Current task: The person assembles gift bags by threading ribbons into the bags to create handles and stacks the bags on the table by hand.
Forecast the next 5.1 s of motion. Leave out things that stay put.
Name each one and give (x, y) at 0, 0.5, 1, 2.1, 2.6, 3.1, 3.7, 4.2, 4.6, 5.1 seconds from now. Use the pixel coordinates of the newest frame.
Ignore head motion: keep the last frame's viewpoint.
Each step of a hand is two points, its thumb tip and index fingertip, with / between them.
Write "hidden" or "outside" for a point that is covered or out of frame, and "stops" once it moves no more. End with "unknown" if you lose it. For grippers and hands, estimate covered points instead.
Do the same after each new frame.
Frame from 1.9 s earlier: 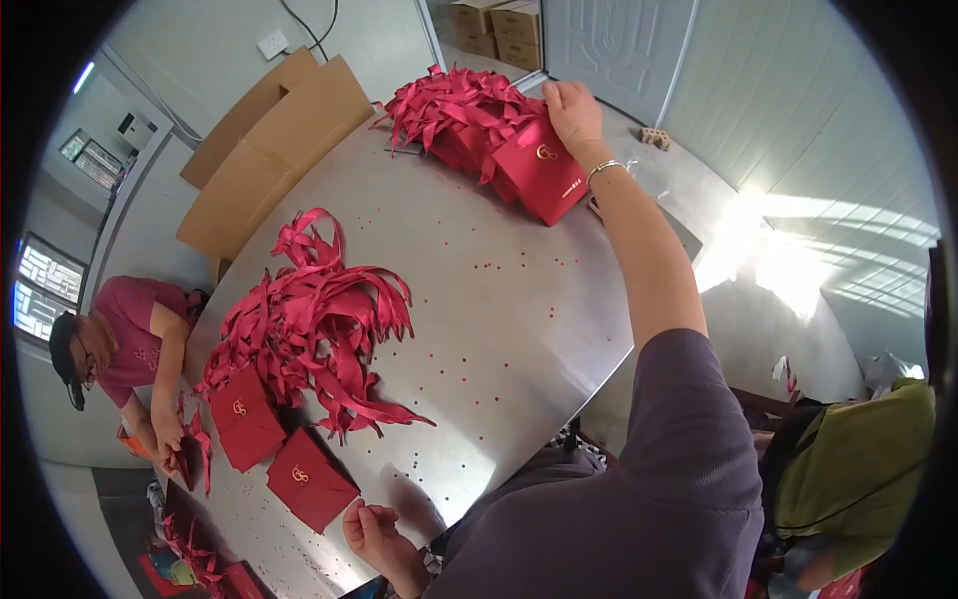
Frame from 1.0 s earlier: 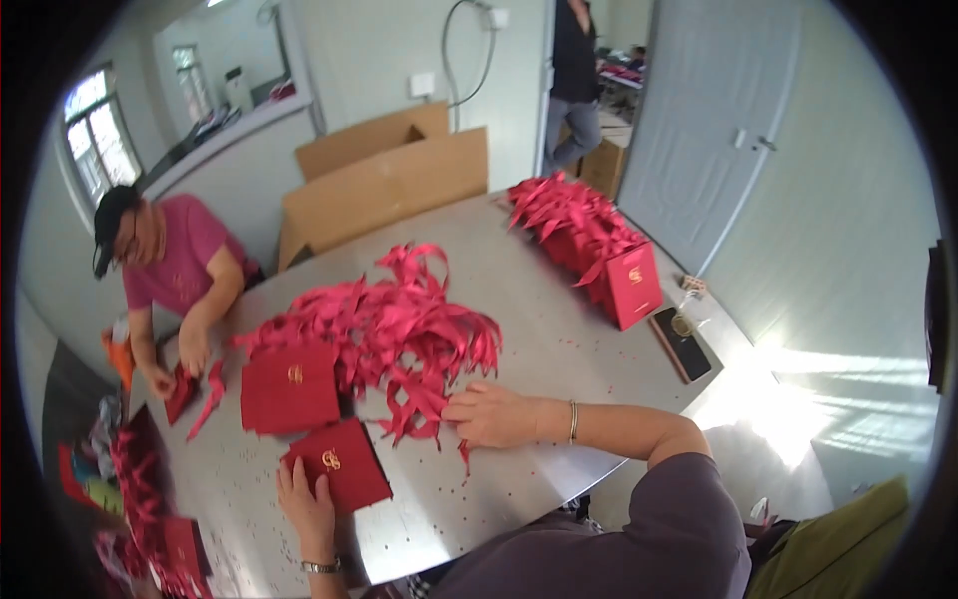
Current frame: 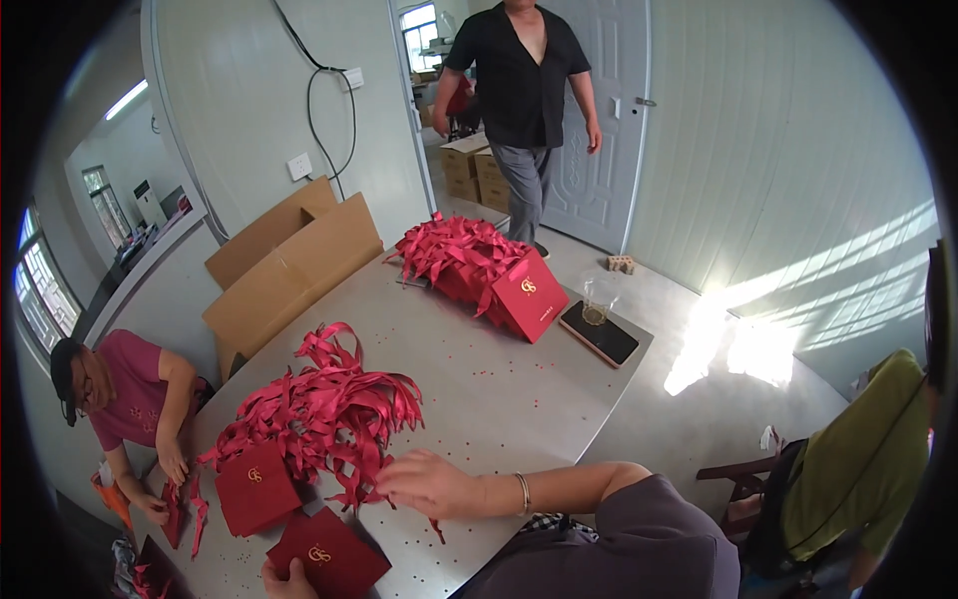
red gift bag with gold logo: (329, 559) (297, 580) (389, 564) (410, 582) (412, 584) (416, 589) (422, 582) stops
pink satin ribbon: (374, 482) (393, 414) (397, 485) (415, 502) (408, 508) (407, 505) (401, 547) (404, 544) (415, 535) (404, 544)
left hand: (292, 564)/(272, 552) outside/(253, 592) (347, 587)/(336, 579) (391, 570)/(381, 558) (387, 571)/(375, 559) (374, 565)/(385, 561) (331, 584)/(332, 579) (385, 594)/(381, 593) stops
right hand: (393, 501)/(385, 492) (398, 385)/(378, 370) (376, 467)/(365, 460) (390, 554)/(386, 549) (386, 559)/(385, 553) (395, 570)/(378, 552) (410, 564)/(382, 543) (423, 548)/(384, 530) (494, 502)/(463, 492) (454, 499)/(447, 504)

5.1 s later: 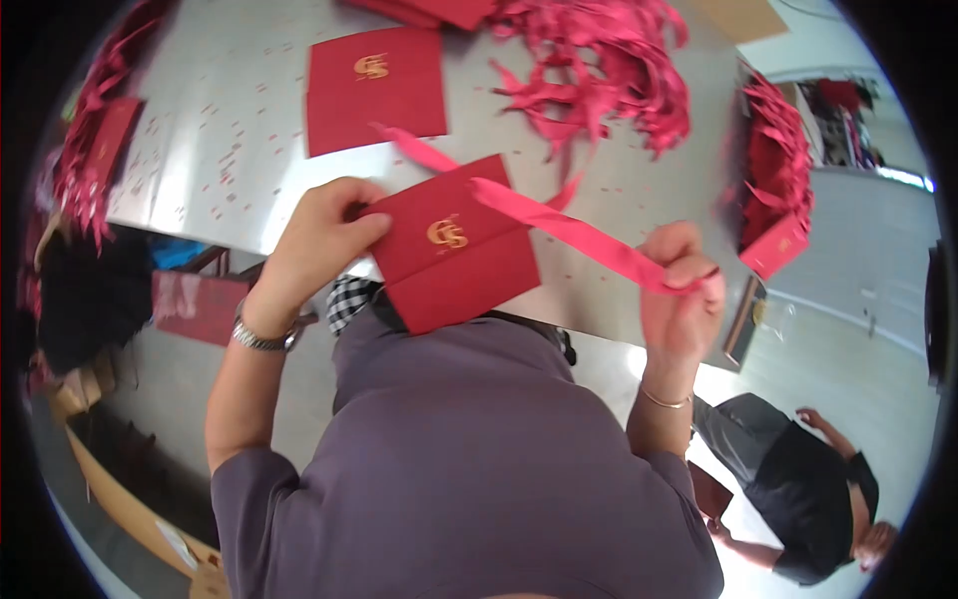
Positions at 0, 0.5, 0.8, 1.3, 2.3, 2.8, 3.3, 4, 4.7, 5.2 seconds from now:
pink satin ribbon: (551, 222) (487, 200) (479, 195) (478, 185) (438, 155) (441, 182) (455, 203) (475, 203) (445, 206) (446, 204)
left hand: (384, 219)/(387, 211) (392, 227)/(403, 221) (389, 229)/(398, 219) (394, 224)/(396, 211) (384, 232)/(390, 209) (343, 214)/(354, 202) (353, 220)/(373, 218) (377, 215)/(390, 210) (290, 137)/(299, 123) (366, 187)/(383, 179)
right hand: (673, 282)/(669, 277) (428, 240)/(432, 240) (421, 227)/(430, 231) (417, 224)/(434, 224) (407, 215)/(415, 222) (384, 216)/(392, 204) (372, 247)/(399, 217) (424, 278)/(413, 230) (489, 274)/(515, 207) (491, 273)/(490, 234)

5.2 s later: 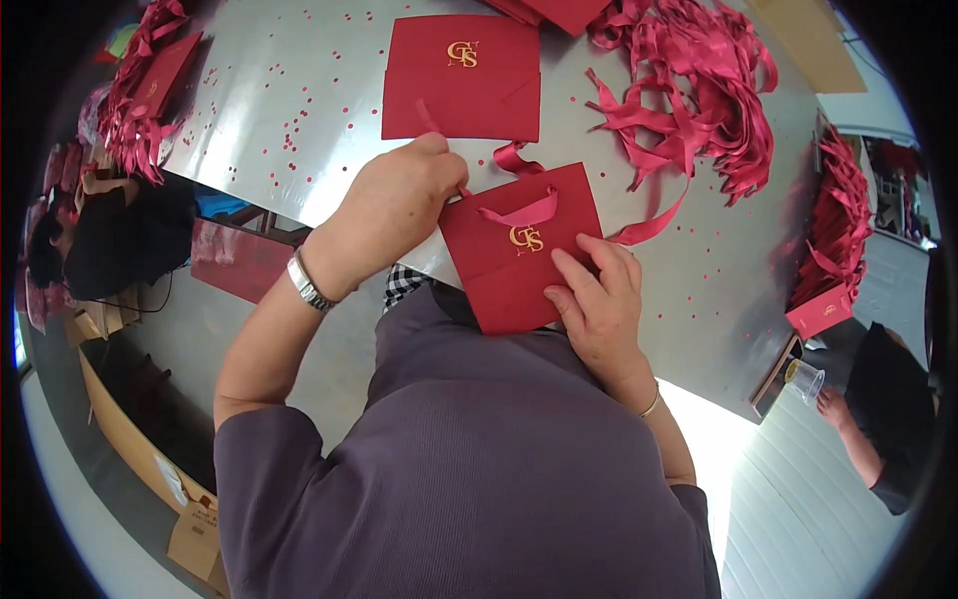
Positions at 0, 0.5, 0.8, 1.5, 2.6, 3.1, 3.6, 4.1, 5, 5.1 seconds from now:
red gift bag with gold logo: (524, 249) (523, 248) (516, 249) (529, 203) (526, 243) (526, 247) (531, 247) (528, 249) stops
pink satin ribbon: (521, 213) (518, 196) (506, 201) (439, 144) (563, 122) (561, 126) stops
pink satin ribbon: (669, 214) (669, 214) (669, 214) (678, 188) (616, 148) (600, 151) (638, 258) (680, 272) (630, 243) (671, 271)
left hand: (441, 179)/(459, 174) (491, 175)/(518, 153) (476, 116)/(485, 104) (436, 188)/(430, 164) (528, 192)/(534, 171) (534, 200)/(537, 179) (525, 196)/(531, 178) stops
right hand: (553, 290)/(561, 251) (551, 291)/(556, 258) (550, 292)/(553, 259) (620, 253)/(621, 240) (569, 215)/(577, 212) (572, 209)/(583, 199) (634, 235)/(638, 231) (556, 192)/(568, 195) stops

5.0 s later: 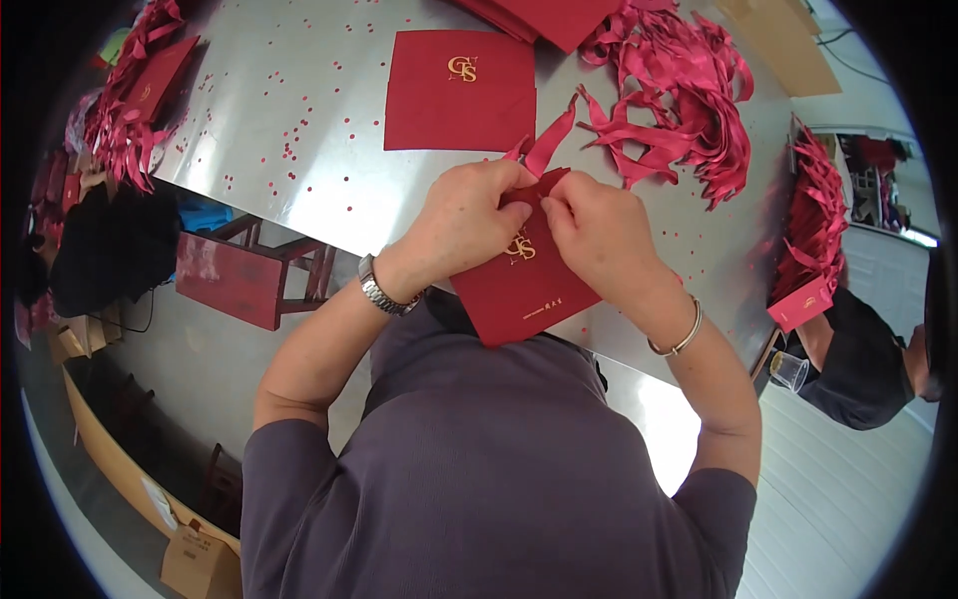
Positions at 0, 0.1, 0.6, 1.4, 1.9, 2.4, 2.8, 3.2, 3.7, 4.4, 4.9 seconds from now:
pink satin ribbon: (551, 139) (549, 141) (551, 140) (549, 136) (552, 133) (550, 137) (556, 136) (543, 135) (546, 139) (554, 133) (575, 157)
pink satin ribbon: (621, 247) (661, 271) (665, 280) (584, 216) (543, 193) (560, 198) (557, 214) (548, 210) (590, 241) (597, 216) (566, 223)
left hand: (522, 206)/(529, 186) (521, 205)/(526, 186) (522, 206)/(528, 185) (522, 201)/(527, 184) (525, 199)/(531, 181) (521, 193)/(533, 187) (522, 194)/(531, 189) (411, 143)/(427, 111) (467, 227)/(471, 207) (463, 229)/(467, 202) (506, 224)/(497, 210)
right hand: (552, 200)/(562, 202) (552, 205)/(561, 206) (548, 200)/(561, 205) (549, 211)/(556, 212) (546, 193)/(557, 192) (533, 205)/(553, 179) (530, 222)/(555, 190) (526, 229)/(543, 177) (644, 323)/(646, 266) (639, 304)/(643, 289) (519, 256)/(525, 243)

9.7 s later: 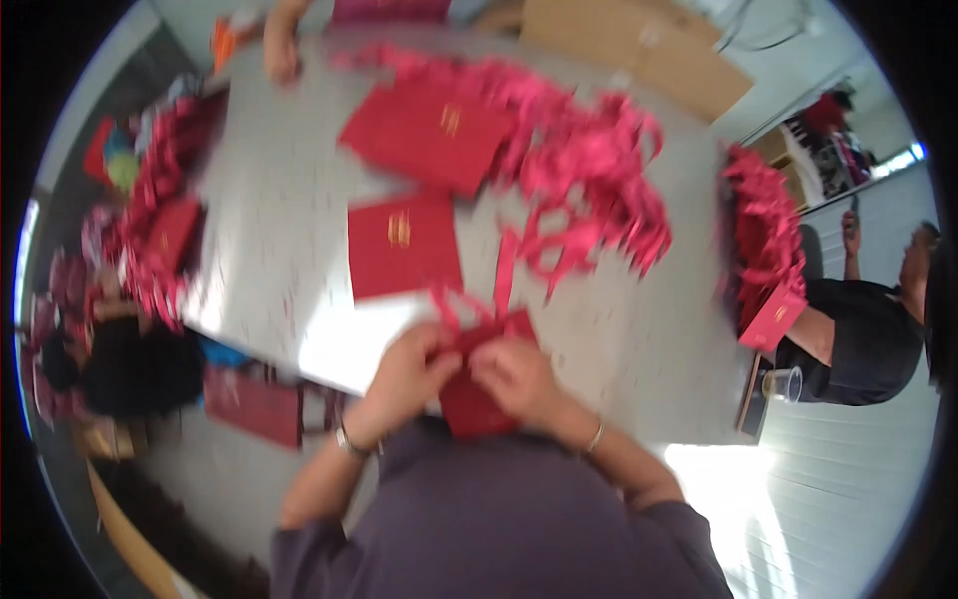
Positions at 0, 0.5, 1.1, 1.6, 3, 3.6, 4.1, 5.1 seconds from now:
red gift bag with gold logo: (491, 376) (485, 387) (494, 379) (488, 364) (486, 379) (496, 375) (487, 378) (606, 348)
pink satin ribbon: (504, 277) (506, 287) (490, 280) (480, 267) (502, 276) (523, 284) (508, 282) (618, 280)
pink satin ribbon: (506, 329) (512, 343) (496, 334) (483, 324) (486, 324) (493, 350) (478, 337) (590, 324)
left hand: (452, 358)/(449, 346) (446, 372)/(448, 353) (438, 371)/(442, 361) (425, 374)/(427, 368) (432, 353)/(435, 339) (430, 296)/(458, 273) (464, 257)/(467, 257) (552, 354)/(556, 317)
right hand: (474, 374)/(479, 364) (462, 371)/(476, 375) (449, 366)/(463, 373) (445, 367)/(453, 364) (438, 374)/(457, 347) (509, 405)/(532, 366) (506, 413)/(525, 372) (624, 381)/(639, 359)

